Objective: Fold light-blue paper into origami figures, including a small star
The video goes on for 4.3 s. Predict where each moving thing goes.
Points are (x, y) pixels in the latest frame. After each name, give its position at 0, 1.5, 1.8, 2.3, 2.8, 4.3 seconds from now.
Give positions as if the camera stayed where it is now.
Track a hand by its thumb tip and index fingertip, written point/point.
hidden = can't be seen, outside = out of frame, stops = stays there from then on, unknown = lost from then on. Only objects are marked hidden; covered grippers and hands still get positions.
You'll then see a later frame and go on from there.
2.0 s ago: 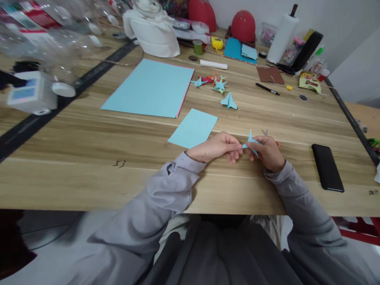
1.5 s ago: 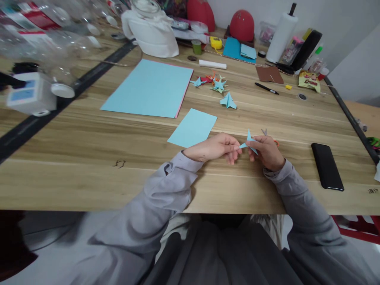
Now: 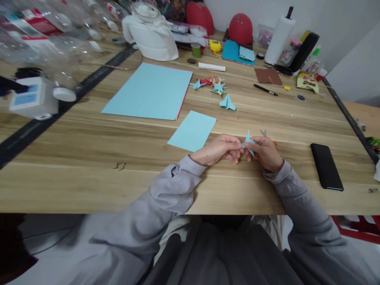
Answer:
left hand: (247, 147)/(242, 152) (246, 145)/(243, 153) (249, 146)/(242, 151) (248, 151)/(248, 154) (248, 144)/(247, 151) (244, 149)/(249, 147)
right hand: (241, 144)/(246, 151) (242, 144)/(246, 150) (241, 145)/(245, 150) (247, 146)/(246, 152) (247, 139)/(248, 149) (251, 139)/(250, 147)

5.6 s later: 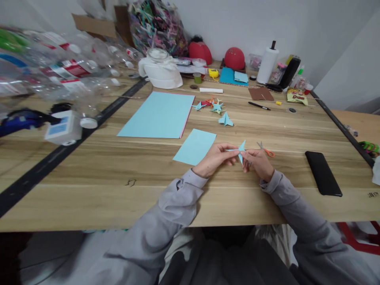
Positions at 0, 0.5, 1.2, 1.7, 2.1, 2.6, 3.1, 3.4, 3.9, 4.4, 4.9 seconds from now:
light-blue origami star: (241, 150) (240, 151) (238, 155) (239, 156) (241, 151) (240, 151) (245, 149) (235, 145) (238, 148) (236, 148) (237, 154)
left hand: (243, 153)/(239, 153) (244, 153)/(239, 153) (247, 158)/(238, 162) (244, 159)/(240, 162) (244, 153)/(241, 157) (241, 152)/(236, 156) (243, 150)/(239, 146) (238, 147)/(235, 146) (241, 152)/(238, 149) stops
right hand: (239, 153)/(243, 164) (240, 153)/(240, 158) (241, 155)/(244, 164) (240, 155)/(242, 163) (243, 151)/(243, 159) (241, 153)/(241, 160) (241, 151)/(241, 155) (232, 159)/(234, 156) (240, 151)/(241, 154) (236, 149)/(237, 151) (237, 153)/(241, 152)

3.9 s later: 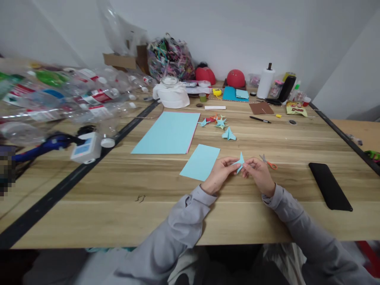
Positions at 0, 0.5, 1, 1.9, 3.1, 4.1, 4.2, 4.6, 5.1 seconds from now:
light-blue origami star: (241, 162) (239, 162) (240, 167) (245, 171) (244, 170) (243, 172) (242, 172) (240, 173) (239, 176)
left hand: (244, 165)/(241, 162) (243, 164)/(240, 163) (243, 165)/(241, 164) (247, 170)/(246, 168) (247, 170)/(245, 171) (246, 173)/(244, 173) (244, 172)/(243, 172) (247, 172)/(246, 173) (249, 169)/(246, 175)
right hand: (242, 164)/(244, 167) (239, 163)/(240, 164) (240, 166)/(244, 165) (245, 170)/(243, 173) (243, 171)/(243, 174) (243, 174)/(243, 173) (242, 175)/(242, 173) (244, 171)/(242, 173) (244, 172)/(244, 171)

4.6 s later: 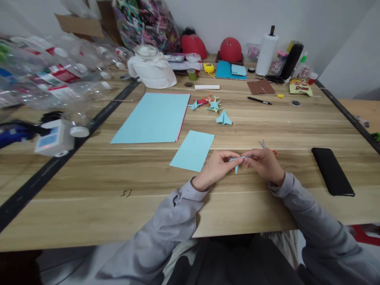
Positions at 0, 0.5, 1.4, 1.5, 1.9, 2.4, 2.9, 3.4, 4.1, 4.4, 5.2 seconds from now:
left hand: (245, 160)/(244, 162) (247, 158)/(244, 164) (248, 159)/(243, 162) (248, 159)/(243, 162) (248, 159)/(243, 161) (247, 158)/(242, 161) (238, 160)/(240, 163) stops

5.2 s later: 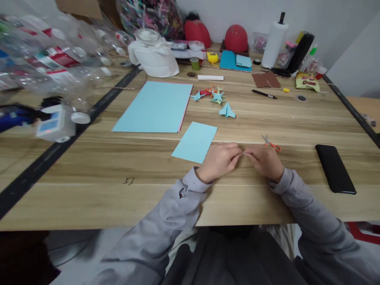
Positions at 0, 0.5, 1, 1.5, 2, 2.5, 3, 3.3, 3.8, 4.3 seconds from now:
left hand: (239, 154)/(240, 157) (241, 152)/(244, 151) (243, 151)/(244, 149) (244, 152)/(243, 156) (243, 151)/(241, 156) (240, 149)/(239, 153) (239, 153)/(242, 157) stops
right hand: (245, 153)/(242, 157) (245, 151)/(242, 150) (248, 150)/(244, 152) (246, 152)/(243, 156) (245, 151)/(243, 155) (245, 152)/(242, 148) (244, 154)/(243, 158) (245, 153)/(243, 157) (245, 152)/(243, 156) (245, 153)/(241, 152)

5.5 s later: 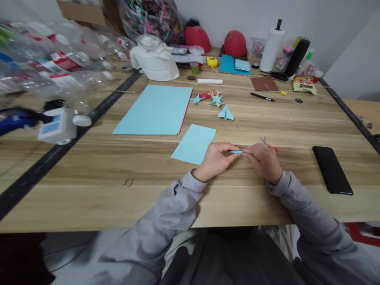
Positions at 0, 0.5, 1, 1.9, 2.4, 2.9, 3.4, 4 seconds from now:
left hand: (241, 153)/(241, 153) (244, 153)/(242, 154) (245, 155)/(242, 160) (247, 155)/(245, 150) (243, 148)/(243, 154) (247, 154)/(243, 155) (247, 158)/(243, 157) (246, 154)/(243, 154)
right hand: (242, 154)/(237, 154) (243, 154)/(239, 154) (243, 156)/(242, 160) (246, 149)/(247, 153) (243, 153)/(243, 157) (242, 152)/(246, 158) stops

